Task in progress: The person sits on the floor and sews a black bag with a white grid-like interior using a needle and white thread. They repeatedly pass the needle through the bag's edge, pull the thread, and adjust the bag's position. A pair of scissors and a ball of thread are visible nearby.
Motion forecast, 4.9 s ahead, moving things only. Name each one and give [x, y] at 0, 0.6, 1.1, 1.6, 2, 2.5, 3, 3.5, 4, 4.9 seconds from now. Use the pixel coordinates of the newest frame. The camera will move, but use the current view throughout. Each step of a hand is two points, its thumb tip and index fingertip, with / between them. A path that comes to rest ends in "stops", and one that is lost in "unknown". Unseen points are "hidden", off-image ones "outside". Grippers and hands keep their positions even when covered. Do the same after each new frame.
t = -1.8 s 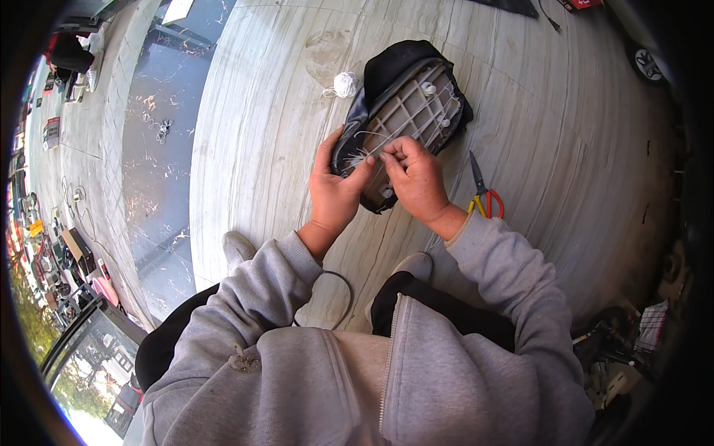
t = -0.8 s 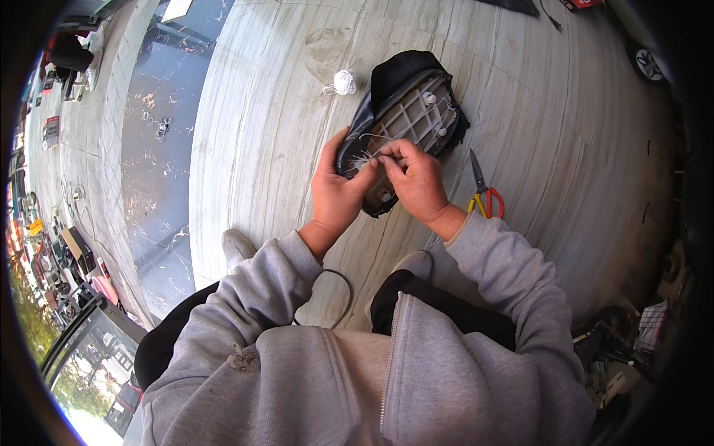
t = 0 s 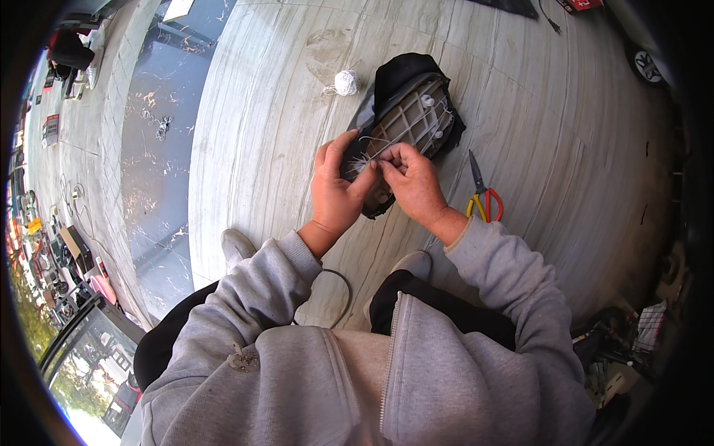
black padded cover with grey grid base: [403, 129] [401, 132] [401, 133] [404, 133] [405, 131] [407, 132] [404, 136] [404, 143] stops
sewing needle with white thread: [376, 161] [375, 164] [374, 163] [374, 161] [375, 160] [372, 156] [394, 128] [356, 124] [362, 127] [394, 158]
right hand: [378, 162]/[381, 160] [381, 165]/[379, 164] [379, 163]/[378, 163] [376, 163]/[376, 163] [378, 161]/[376, 162] [375, 158]/[374, 159] [406, 130]/[403, 122] [363, 121]/[361, 122] [366, 124]/[361, 125] [404, 159]/[401, 155]

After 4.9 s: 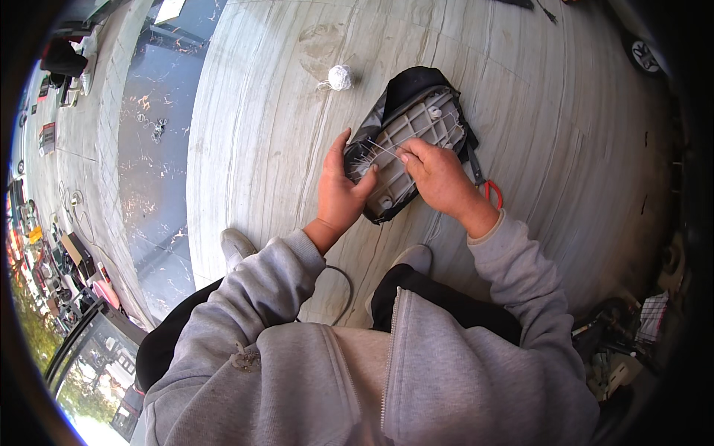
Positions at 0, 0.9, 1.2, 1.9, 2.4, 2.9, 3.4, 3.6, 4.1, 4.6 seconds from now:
black padded cover with grey grid base: [406, 140] [407, 144] [406, 147] [418, 149] [415, 148] [424, 118] [406, 140] stops
sewing needle with white thread: [395, 154] [412, 185] [411, 193] [408, 199] [410, 194] [406, 191] [403, 188] [398, 188] stops
left hand: [371, 168]/[345, 130] [366, 163]/[342, 136] [367, 167]/[345, 140] [377, 179]/[353, 153] [371, 169]/[355, 152] [382, 161]/[368, 138] [350, 155]/[350, 149] [331, 163]/[329, 155] [337, 165]/[337, 159] [338, 172]/[338, 165]
right hand: [406, 154]/[402, 150] [419, 188]/[411, 182] [412, 191]/[407, 189] [411, 198]/[413, 204] [411, 192]/[425, 202] [414, 171]/[417, 169] [404, 187]/[423, 194] [399, 186]/[417, 197] [396, 187]/[414, 202] [398, 187]/[412, 201]

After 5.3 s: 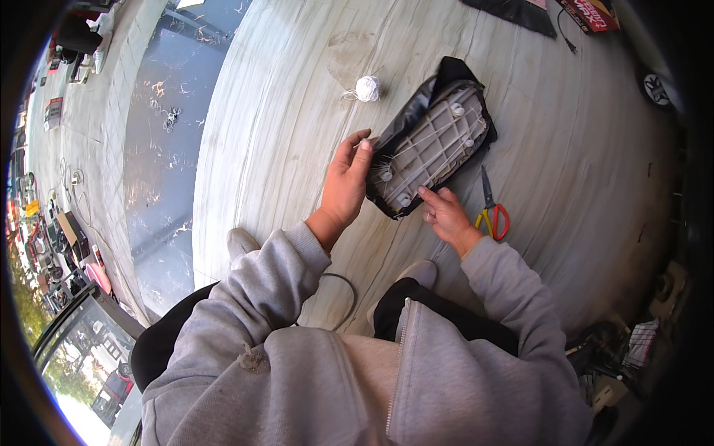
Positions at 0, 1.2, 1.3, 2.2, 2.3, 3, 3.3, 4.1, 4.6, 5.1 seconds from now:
black padded cover with grey grid base: [430, 139] [560, 126] [557, 130] [531, 121] [528, 116] [520, 129] [508, 123] [454, 105] [450, 111] [454, 113]
sewing needle with white thread: [418, 188] hidden hidden hidden hidden hidden hidden [421, 160] stops
left hand: [364, 141]/[372, 134] [447, 208]/[516, 197] [438, 206]/[503, 196] [417, 167]/[464, 172] [417, 164]/[465, 160] [479, 141]/[479, 113] [437, 126]/[439, 86] [368, 92]/[374, 68] [355, 95]/[355, 76] [368, 91]/[381, 89]
right hand: [420, 188]/[433, 200] [472, 154]/[465, 148] [471, 154]/[463, 149] [457, 163]/[452, 161] [456, 163]/[452, 160] [437, 166]/[434, 161] [437, 163]/[440, 162] [423, 161]/[430, 182] [423, 167]/[425, 181] [420, 167]/[422, 181]

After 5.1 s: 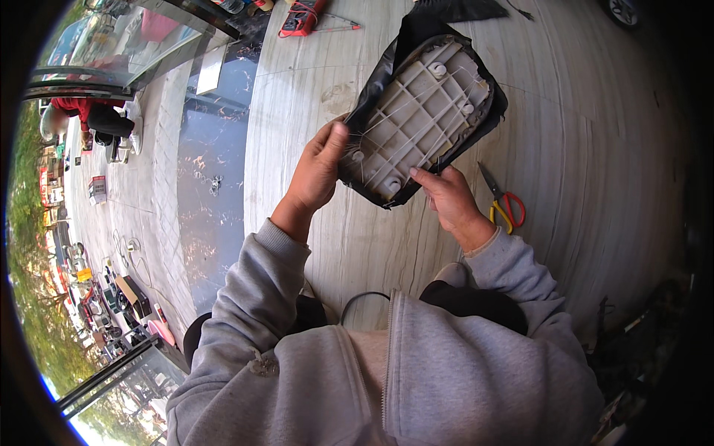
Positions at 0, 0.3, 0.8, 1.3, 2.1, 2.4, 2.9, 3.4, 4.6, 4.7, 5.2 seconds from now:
black padded cover with grey grid base: [421, 115] [414, 125] [416, 164] [416, 163] [421, 150] [418, 146] [419, 144] [422, 142] [424, 125] [423, 123] [419, 116]
sewing needle with white thread: [411, 171] [411, 179] [421, 211] [422, 212] [423, 189] [425, 191] [407, 195] [402, 193] [395, 170] [396, 170] [394, 160]
left hand: [337, 121]/[359, 118] [355, 133]/[357, 132] [353, 164]/[373, 178] [375, 170]/[379, 181] [379, 176]/[375, 171] [381, 184]/[372, 173] [382, 186]/[368, 174] [386, 185]/[371, 172] [382, 164]/[370, 139] [382, 160]/[369, 136] [379, 147]/[367, 125]
right hand: [413, 171]/[418, 183] [411, 179]/[427, 195] [421, 209]/[434, 222] [422, 211]/[435, 223] [430, 187]/[423, 188] [430, 189]/[422, 185] [414, 195]/[414, 189] [407, 195]/[409, 192] [403, 171]/[402, 165] [405, 169]/[403, 162] [401, 159]/[400, 157]

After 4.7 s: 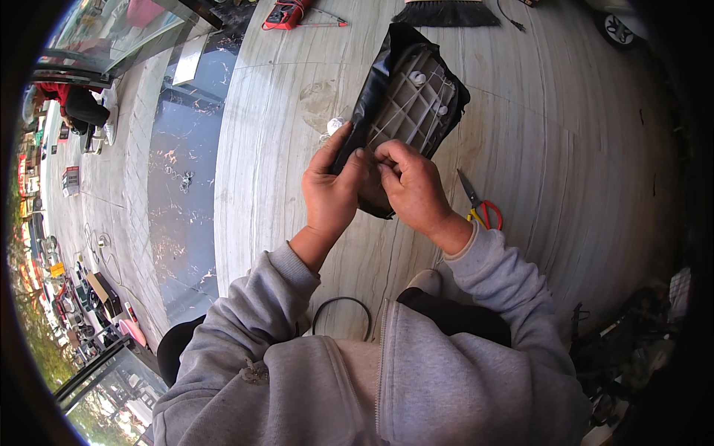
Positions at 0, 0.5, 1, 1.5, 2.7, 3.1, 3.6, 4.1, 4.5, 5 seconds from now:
black padded cover with grey grid base: [405, 116] [402, 109] [400, 109] [402, 104] [405, 130] [403, 137] [394, 141] [402, 126] [406, 123] [407, 121]
sewing needle with white thread: [375, 163] [373, 153] [389, 160] [379, 154] [391, 133] [389, 141] [409, 138] [391, 138] [384, 139] [381, 142]
left hand: [360, 152]/[349, 127] [358, 139]/[347, 115] [358, 140]/[345, 115] [359, 137]/[345, 112] [370, 158]/[360, 135] [367, 165]/[359, 140] [362, 155]/[353, 135] [362, 147]/[351, 125] stops
right hand: [384, 163]/[382, 156] [380, 153]/[379, 150] [394, 162]/[396, 160] [384, 154]/[385, 152] [390, 130]/[390, 133] [390, 138]/[390, 145] [434, 100]/[427, 106] [396, 139]/[397, 138] [391, 141]/[394, 139] [389, 143]/[390, 139]

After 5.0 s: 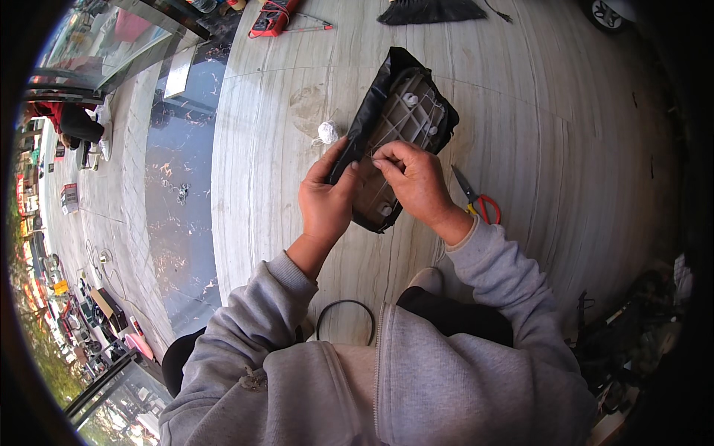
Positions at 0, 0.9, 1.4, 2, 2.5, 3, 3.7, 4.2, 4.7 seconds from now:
black padded cover with grey grid base: [396, 137] [399, 138] [405, 146] [397, 151] [395, 147] [385, 142] [392, 171] stops
sewing needle with white thread: [371, 159] [368, 163] [366, 167] [362, 157] [382, 159] [386, 181] [391, 207] [393, 215] [392, 217]
left hand: [356, 164]/[346, 140] [359, 166]/[348, 144] [367, 177]/[359, 154] [368, 179]/[359, 151] [353, 165]/[342, 145] [343, 161]/[331, 142] [340, 188]/[346, 184] [334, 188]/[354, 194] [353, 187]/[352, 197]
right hand: [379, 160]/[380, 155] [374, 164]/[376, 161] [371, 167]/[375, 161] [371, 151]/[373, 149] [392, 157]/[396, 156] [391, 183]/[406, 201] [392, 206]/[396, 219] [392, 213]/[400, 226] [393, 217]/[402, 227]

